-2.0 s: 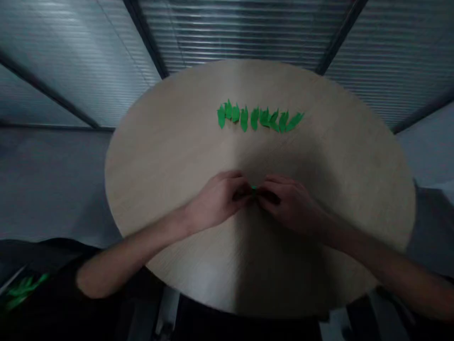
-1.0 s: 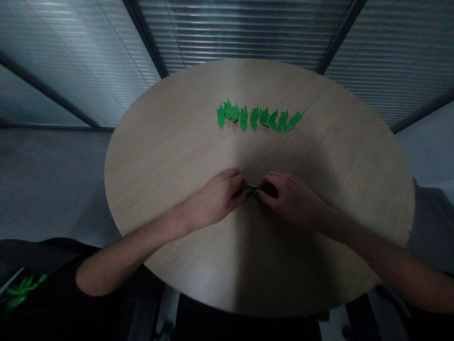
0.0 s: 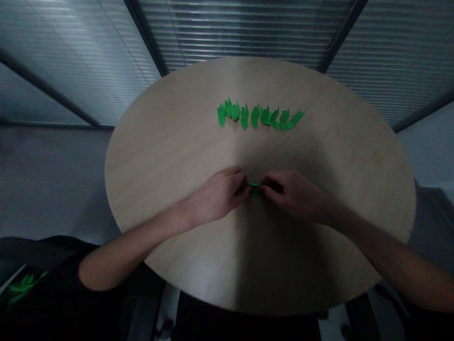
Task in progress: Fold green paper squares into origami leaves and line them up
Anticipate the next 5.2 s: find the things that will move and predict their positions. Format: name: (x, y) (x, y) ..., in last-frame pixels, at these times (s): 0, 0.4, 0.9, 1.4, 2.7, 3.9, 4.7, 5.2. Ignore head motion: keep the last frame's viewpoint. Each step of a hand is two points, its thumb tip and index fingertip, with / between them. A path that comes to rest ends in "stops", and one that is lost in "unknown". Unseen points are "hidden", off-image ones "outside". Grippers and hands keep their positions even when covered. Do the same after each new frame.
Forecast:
left hand: (249, 189)/(243, 196) (248, 189)/(243, 195) (250, 189)/(242, 196) (248, 190)/(243, 192) (249, 189)/(248, 182) (250, 188)/(248, 183) (248, 189)/(247, 183) (247, 181)/(251, 184)
right hand: (263, 189)/(260, 192) (260, 190)/(263, 193) (261, 190)/(264, 193) (260, 190)/(264, 192) (260, 191)/(257, 180) (259, 189)/(255, 182) (261, 196)/(256, 185) (259, 194)/(257, 190)

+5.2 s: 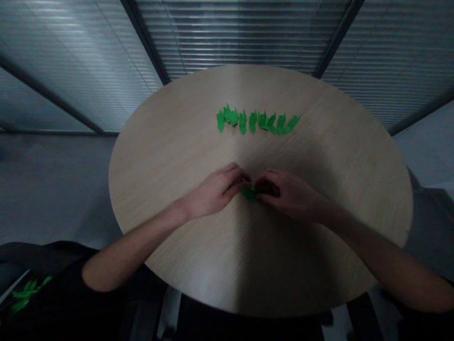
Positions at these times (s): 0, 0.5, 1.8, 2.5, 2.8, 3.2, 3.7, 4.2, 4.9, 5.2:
left hand: (247, 183)/(250, 187) (247, 196)/(249, 190) (249, 193)/(247, 193) (251, 190)/(248, 195) (250, 191)/(247, 194) (251, 192)/(245, 194) (251, 192)/(244, 196) (250, 190)/(245, 196) stops

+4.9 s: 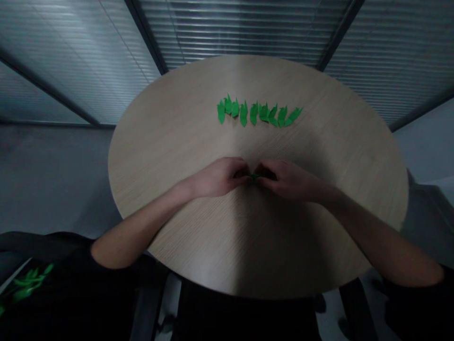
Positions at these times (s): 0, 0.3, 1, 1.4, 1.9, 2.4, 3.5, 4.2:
left hand: (250, 177)/(245, 183) (250, 177)/(245, 182) (251, 177)/(252, 174) (249, 180)/(254, 180) (248, 177)/(252, 174) (253, 172)/(254, 172) (255, 172)/(254, 172) (256, 169)/(254, 172)
right hand: (259, 180)/(258, 181) (258, 180)/(263, 182) (260, 178)/(256, 171) (262, 179)/(253, 180) (259, 179)/(258, 176) (261, 174)/(260, 174) (263, 171)/(263, 176) (259, 171)/(260, 175)

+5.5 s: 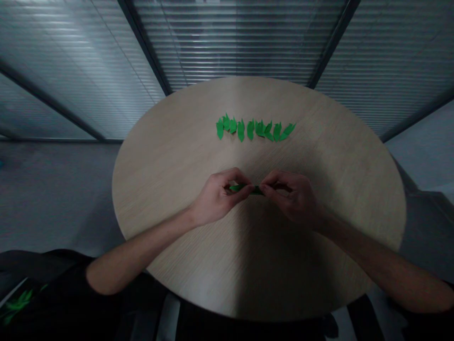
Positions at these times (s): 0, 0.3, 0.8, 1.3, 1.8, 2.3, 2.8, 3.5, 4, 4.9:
right hand: (260, 187)/(260, 192) (260, 182)/(259, 188) (253, 192)/(257, 193) (255, 195)/(260, 198) (260, 183)/(261, 188) (259, 187)/(261, 191) (256, 187)/(257, 194) (255, 188)/(256, 192) (254, 191)/(254, 195) (256, 183)/(254, 187)

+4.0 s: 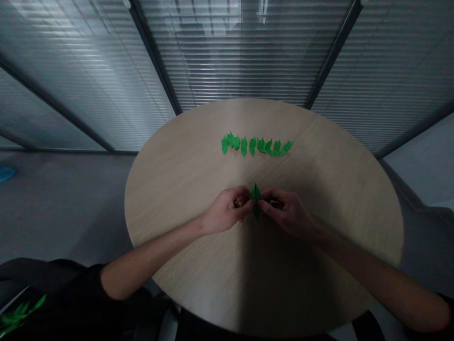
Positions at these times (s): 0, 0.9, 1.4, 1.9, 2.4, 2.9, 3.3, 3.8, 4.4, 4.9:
green folded paper leaf: (256, 201) (257, 194) (258, 192) (258, 189) (257, 189) (258, 190) (259, 190) (259, 191) (255, 187) (257, 188)
left hand: (258, 204)/(251, 208) (259, 195)/(254, 195) (259, 196)/(255, 195) (257, 195)/(251, 194) (258, 195)/(250, 198) (255, 196)/(251, 198) (255, 198)/(252, 197) (254, 198)/(251, 198) (253, 197)/(249, 197) (254, 197)/(253, 197)
right hand: (256, 204)/(255, 207) (258, 196)/(256, 200) (260, 193)/(258, 197) (260, 194)/(259, 195) (262, 194)/(263, 194) (262, 195)/(265, 196) (264, 194)/(265, 192) (261, 196)/(263, 197) (263, 196)/(259, 196) (263, 196)/(259, 196)

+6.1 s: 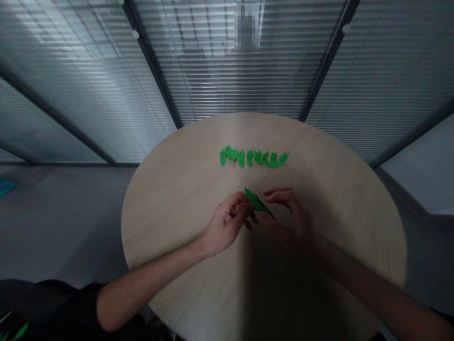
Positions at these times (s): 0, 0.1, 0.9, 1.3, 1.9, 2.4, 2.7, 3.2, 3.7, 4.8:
left hand: (257, 205)/(254, 211) (257, 206)/(255, 213) (259, 207)/(259, 212) (259, 210)/(257, 212) (259, 214)/(259, 212) (258, 212)/(257, 213) (260, 213)/(258, 213) (259, 215)/(255, 215) (260, 219)/(259, 215) (254, 218)/(254, 216)
right hand: (263, 214)/(268, 205) (261, 213)/(265, 207) (265, 211)/(263, 212) stops

